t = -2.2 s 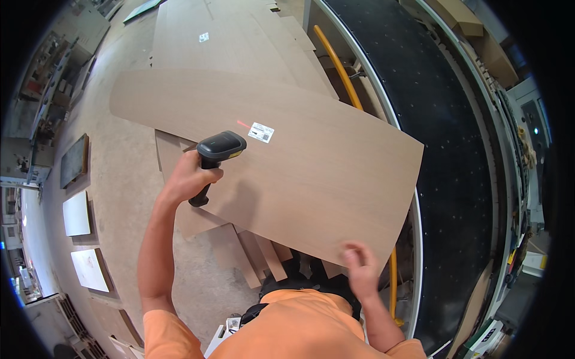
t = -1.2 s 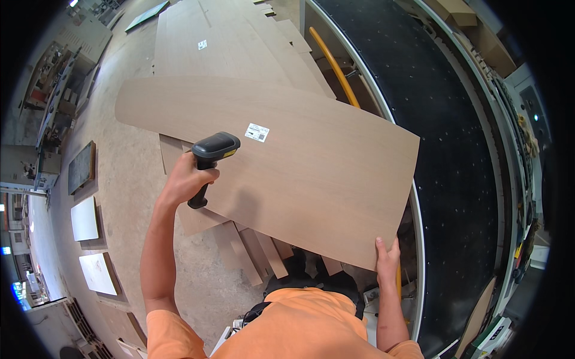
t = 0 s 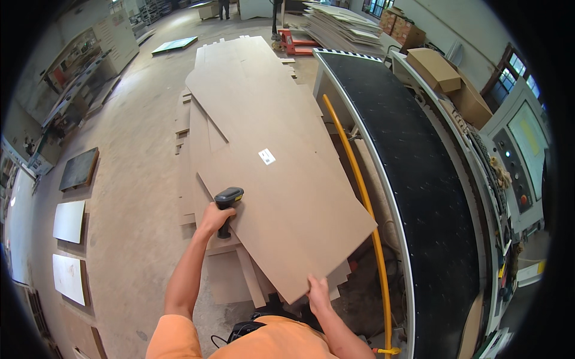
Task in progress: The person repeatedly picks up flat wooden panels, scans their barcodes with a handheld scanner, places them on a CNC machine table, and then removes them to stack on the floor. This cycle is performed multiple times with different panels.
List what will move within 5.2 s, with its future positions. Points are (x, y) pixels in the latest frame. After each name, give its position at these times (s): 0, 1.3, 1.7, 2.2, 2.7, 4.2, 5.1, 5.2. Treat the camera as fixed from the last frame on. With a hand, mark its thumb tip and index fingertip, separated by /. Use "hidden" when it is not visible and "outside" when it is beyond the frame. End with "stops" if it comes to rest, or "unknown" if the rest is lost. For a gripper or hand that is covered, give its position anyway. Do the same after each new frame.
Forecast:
black handheld barcode scanner: (227, 204) (403, 267) (414, 268) (412, 243) (413, 250) (407, 233) (413, 244) (413, 243)
large L-shaped wooden panel: (274, 175) (275, 158) stops
yellow air blow gun: (386, 351) outside outside outside (438, 337) outside (407, 341) (403, 338)
left hand: (234, 212)/(230, 213) (398, 282)/(389, 278) (413, 281)/(402, 279) (415, 256)/(408, 256) (413, 266)/(408, 263) (411, 238)/(407, 238) (414, 250)/(412, 250) (414, 250)/(411, 249)
right hand: (309, 274)/(311, 270) outside (394, 339)/(390, 335) (399, 325)/(389, 321) (403, 348)/(388, 342) outside (382, 345)/(367, 344) (378, 342)/(363, 342)

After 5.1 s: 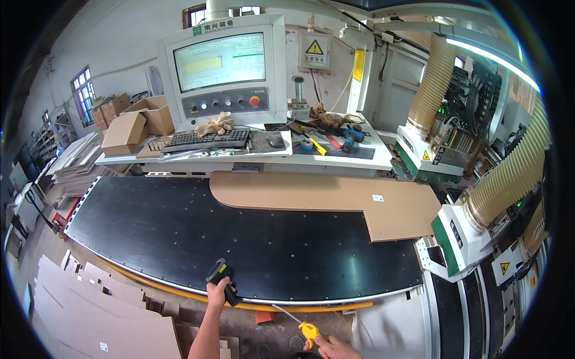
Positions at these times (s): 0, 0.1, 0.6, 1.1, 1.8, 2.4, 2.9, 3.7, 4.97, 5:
yellow air blow gun: (309, 332) (305, 333) (301, 336) (325, 318) (367, 306) (373, 305) (346, 309) (297, 333) (315, 341) (314, 343)
right hand: (318, 338)/(312, 348) (313, 340)/(308, 350) (311, 338)/(306, 350) (326, 326)/(319, 332) (367, 312)/(355, 319) (371, 311)/(359, 317) (354, 310)/(344, 318) (304, 338)/(301, 348) (324, 345)/(316, 355) (323, 347)/(316, 358)

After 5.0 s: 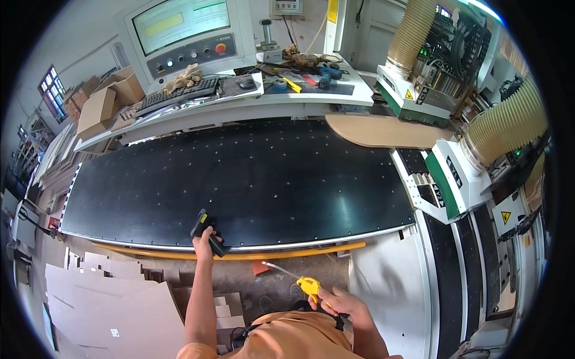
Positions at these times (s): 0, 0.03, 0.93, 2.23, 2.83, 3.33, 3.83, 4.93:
yellow air blow gun: (309, 286) (308, 289) (250, 211) (261, 193) (311, 198) (283, 188) (235, 194) (285, 225)
right hand: (319, 290)/(312, 302) (318, 293)/(312, 305) (250, 217)/(258, 231) (261, 197)/(266, 214) (310, 202)/(309, 216) (282, 192)/(283, 207) (234, 200)/(242, 212) (289, 233)/(288, 245)

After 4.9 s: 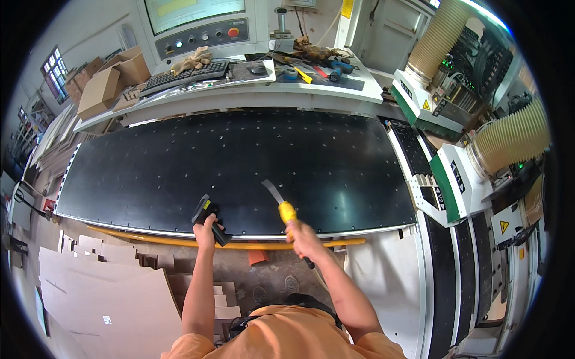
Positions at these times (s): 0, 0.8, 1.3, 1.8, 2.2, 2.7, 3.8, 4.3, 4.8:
black handheld barcode scanner: (206, 215) (199, 216) (203, 218) (206, 222) (203, 221) (203, 220) (205, 226) stops
yellow air blow gun: (287, 213) (388, 259) (392, 260) (409, 265) (412, 289) (411, 269) (405, 260) (401, 257) (396, 253)
left hand: (213, 214)/(214, 217) (205, 213)/(207, 216) (207, 215)/(210, 221) (209, 218)/(212, 223) (208, 219)/(210, 223) (207, 218)/(210, 222) (208, 222)/(211, 226) stops
right hand: (291, 221)/(289, 233) (384, 265)/(374, 269) (388, 264)/(377, 268) (405, 268)/(395, 269) (411, 286)/(402, 283) (407, 269)/(399, 266) (402, 262)/(393, 260) (397, 259)/(387, 259) (392, 256)/(382, 257)

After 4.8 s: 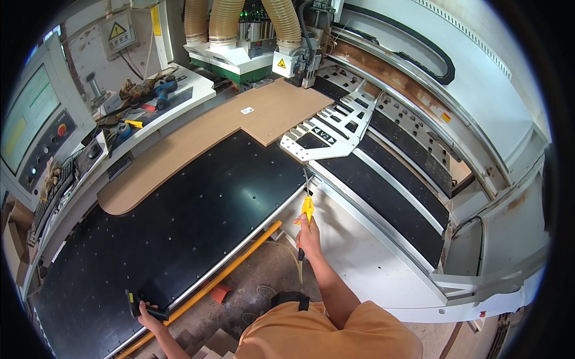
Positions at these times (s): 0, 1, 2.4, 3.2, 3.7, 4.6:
black handheld barcode scanner: (140, 306) (140, 306) (337, 349) (373, 344) (228, 275) (166, 283)
yellow air blow gun: (307, 207) (310, 209) (313, 212) (324, 212) (354, 221) (228, 248)
left hand: (140, 301)/(147, 303) (141, 302)/(148, 304) outside outside (242, 282)/(237, 275) (166, 278)/(171, 283)
right hand: (304, 214)/(298, 222) (307, 215)/(301, 223) (313, 218)/(306, 224) (324, 218)/(316, 223) (350, 225)/(342, 230) (236, 250)/(240, 255)

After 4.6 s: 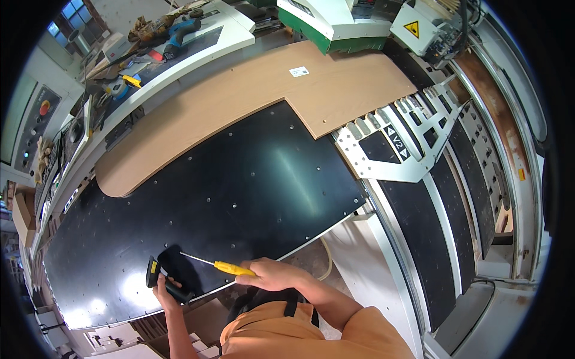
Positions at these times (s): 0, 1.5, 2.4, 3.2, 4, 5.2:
black handheld barcode scanner: (160, 277) (168, 253) (169, 255) stops
yellow air blow gun: (230, 268) (269, 202) (272, 202) (269, 202) (270, 203) (382, 168)
left hand: (160, 274)/(165, 277) (174, 254)/(180, 258) stops
right hand: (237, 280)/(243, 275) (268, 212)/(261, 219) (268, 213)/(262, 216) (267, 214)/(262, 217) (269, 215)/(262, 219) (378, 173)/(364, 179)

